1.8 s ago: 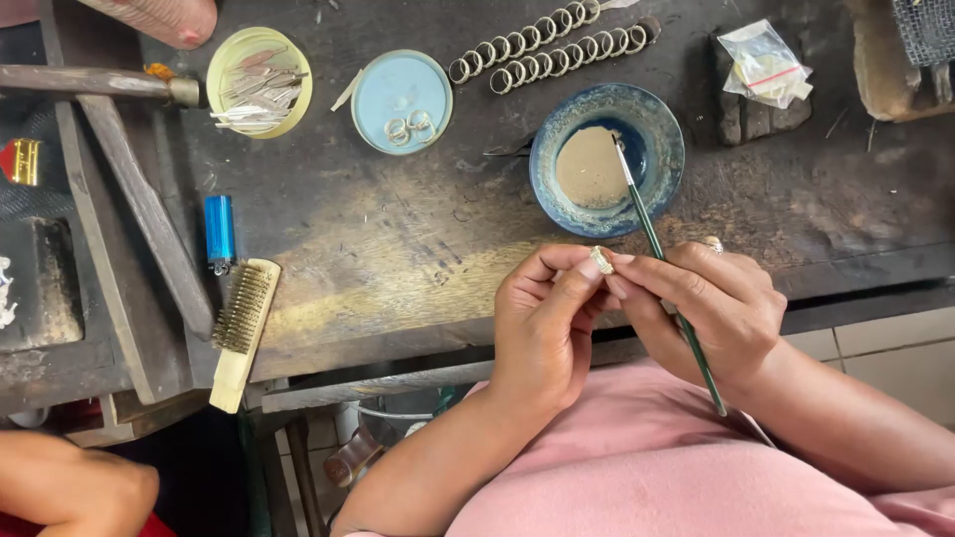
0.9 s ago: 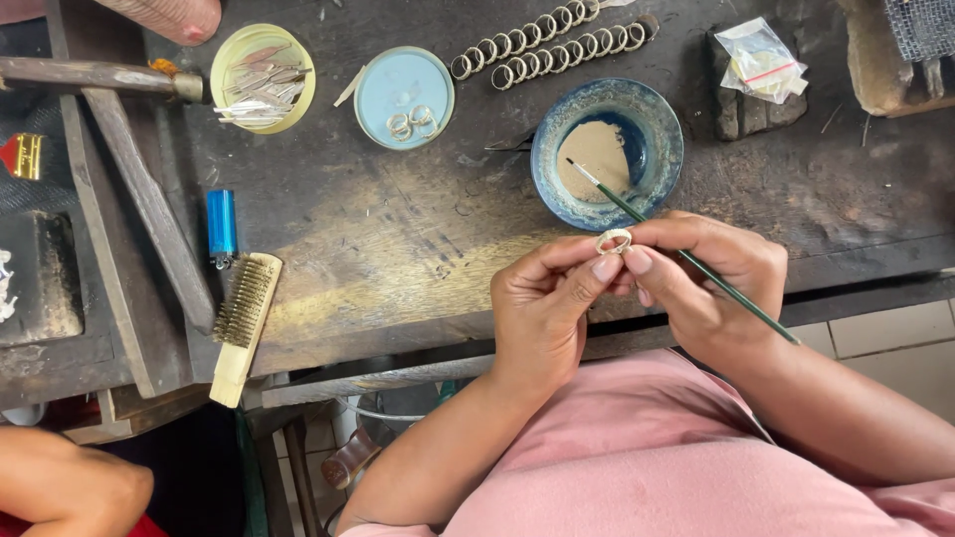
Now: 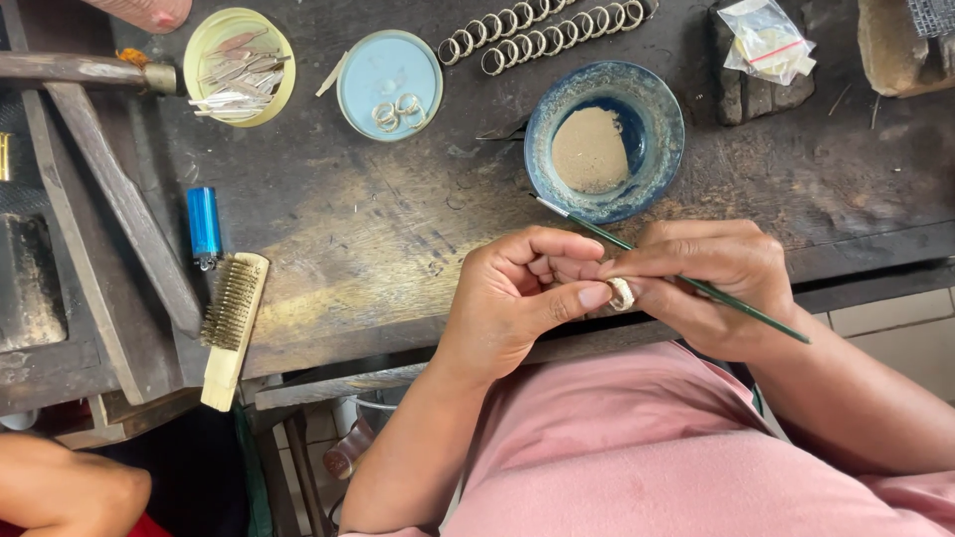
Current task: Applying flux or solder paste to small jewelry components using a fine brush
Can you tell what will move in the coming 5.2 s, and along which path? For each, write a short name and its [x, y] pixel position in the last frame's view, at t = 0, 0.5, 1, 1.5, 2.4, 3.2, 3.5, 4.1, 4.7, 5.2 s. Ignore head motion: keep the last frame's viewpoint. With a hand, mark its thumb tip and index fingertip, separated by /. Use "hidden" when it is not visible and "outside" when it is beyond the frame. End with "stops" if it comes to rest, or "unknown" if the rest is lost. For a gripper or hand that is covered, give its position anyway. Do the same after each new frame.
silver ring: [619, 294] [602, 293] [548, 258] [544, 213] [559, 78] [550, 75] [545, 72] [545, 75] [495, 67] [556, 83]
fine green paintbrush: [671, 270] [659, 264] [779, 193] [782, 144] [812, 70] [701, 51] [702, 37] [712, 36] [813, 46] [781, 64]
left hand: [604, 297]/[594, 255] [595, 294]/[587, 259] [550, 252]/[555, 241] [543, 227]/[535, 217] [560, 98]/[553, 90] [549, 80]/[542, 68] [548, 74]/[542, 58] [544, 82]/[538, 65] [511, 80]/[501, 62] [551, 84]/[544, 67]
right hand: [622, 280]/[601, 267] [605, 284]/[592, 265] [729, 195]/[700, 170] [710, 153]/[712, 152] [760, 69]/[753, 87] [669, 77]/[653, 40] [677, 89]/[651, 24] [680, 62]/[663, 38] [748, 82]/[723, 72] [749, 124]/[707, 87]

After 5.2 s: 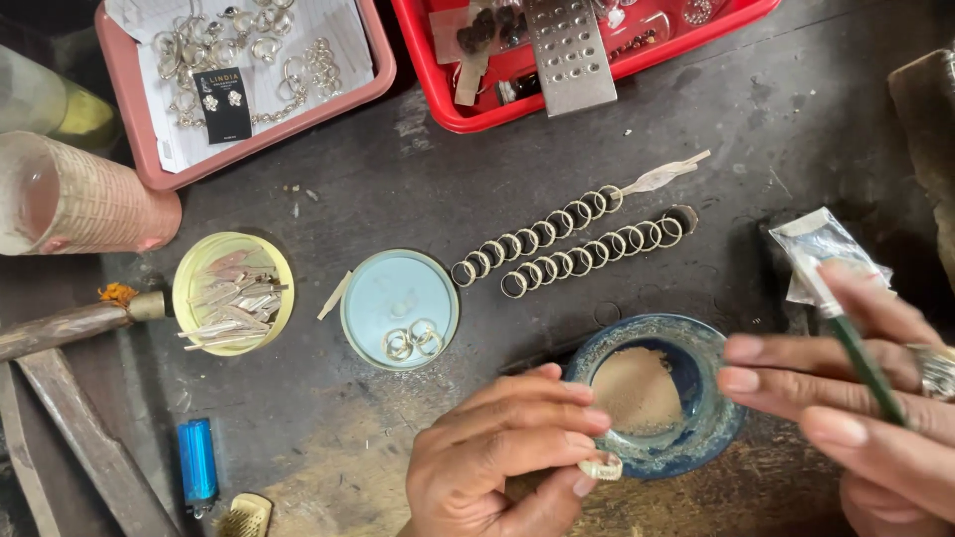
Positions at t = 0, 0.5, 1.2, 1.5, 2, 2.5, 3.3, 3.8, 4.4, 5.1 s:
silver ring: [601, 467] [603, 469] [562, 391] [564, 385] [580, 400] [591, 406] [589, 411] [585, 406] [584, 406] [594, 402]
fine green paintbrush: [883, 397] [868, 418] [797, 452] [845, 438] [866, 297] [827, 277] [839, 352] [807, 480] [802, 477] [817, 470]
left hand: [594, 461]/[583, 438] [599, 467]/[588, 454] [561, 408]/[552, 387] [559, 398]/[555, 384] [577, 410]/[575, 404] [591, 414]/[586, 412] [592, 416]/[586, 421] [588, 409]/[586, 416] [587, 409]/[585, 414] [586, 409]/[588, 409]
right hand: [850, 473]/[778, 388] [813, 447]/[744, 391] [805, 536]/[711, 387] [762, 425]/[727, 372] [743, 333]/[753, 319] [723, 314]/[736, 317] [760, 356]/[773, 345] [711, 458]/[728, 440] [704, 452]/[724, 437] [746, 455]/[770, 435]

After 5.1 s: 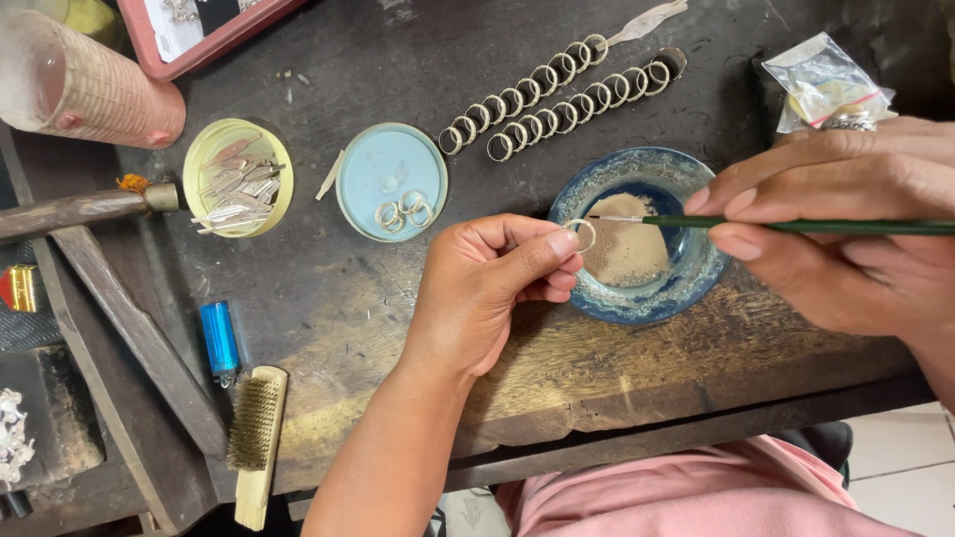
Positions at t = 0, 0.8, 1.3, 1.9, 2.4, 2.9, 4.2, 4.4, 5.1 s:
fine green paintbrush: [783, 225] [804, 199] [810, 199] [803, 148] [778, 135] [792, 134] outside outside [919, 290]
left hand: [570, 239]/[575, 245] [571, 240]/[574, 224] [564, 235]/[573, 222] [560, 235]/[568, 222] [556, 232]/[576, 218] [570, 230]/[575, 225] [571, 248]/[565, 247] [570, 260]/[566, 257] [565, 254]/[557, 258]
right hand: [715, 229]/[738, 201] [720, 211]/[735, 186] [714, 211]/[729, 189] [687, 202]/[701, 203] [690, 214]/[708, 202] [698, 212]/[711, 204] outside [781, 291]/[795, 289] [842, 277]/[856, 288]

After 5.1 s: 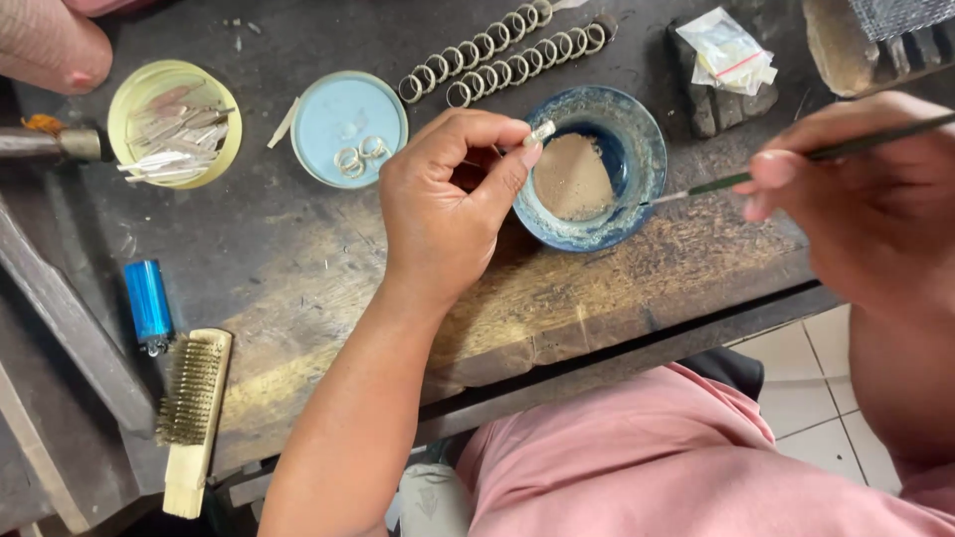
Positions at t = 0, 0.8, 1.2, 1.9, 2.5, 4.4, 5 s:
silver ring: [540, 133] [527, 146] [527, 145] [533, 151] [534, 153] [539, 156] [540, 165]
fine green paintbrush: [813, 157] [754, 104] [685, 44] [684, 32] [692, 123] [694, 95] outside
right hand: [758, 154]/[767, 169] [788, 123]/[764, 104] [651, 49]/[655, 58] [655, 32]/[655, 47] [699, 95]/[703, 137] [696, 64]/[695, 88] [642, 28]/[658, 30]

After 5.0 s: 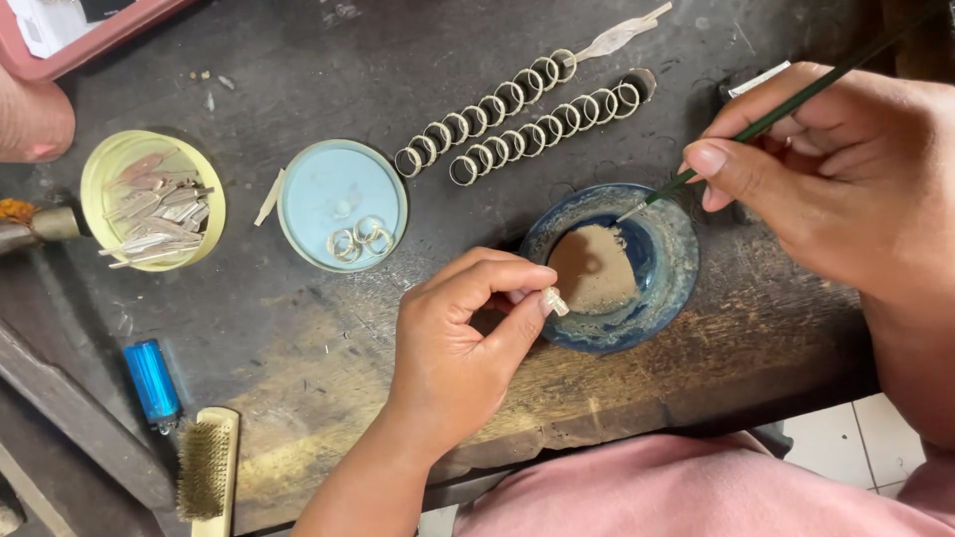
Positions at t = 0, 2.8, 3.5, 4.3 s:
fine green paintbrush: [779, 113] hidden [751, 263] [751, 318]

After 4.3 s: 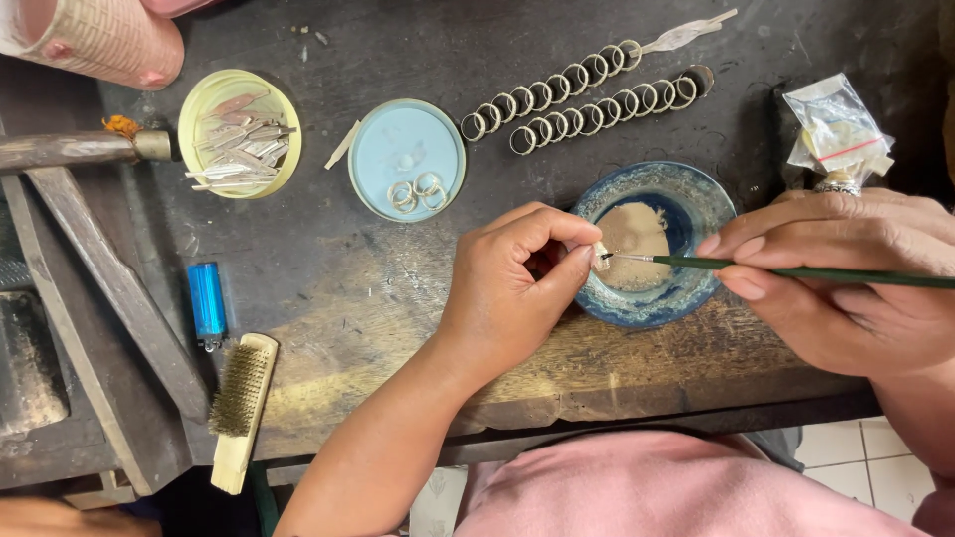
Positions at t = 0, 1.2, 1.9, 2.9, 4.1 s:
fine green paintbrush: [791, 270] [792, 304] [826, 141] [777, 250] [822, 277]
left hand: [587, 247]/[600, 245] [589, 247]/[599, 244] [592, 255]/[606, 249] [592, 265]/[600, 262] [603, 259]/[611, 250]
right hand: [726, 266]/[742, 249] [725, 297]/[741, 276] [740, 153]/[766, 160] [797, 255]/[767, 237] [754, 272]/[767, 255]

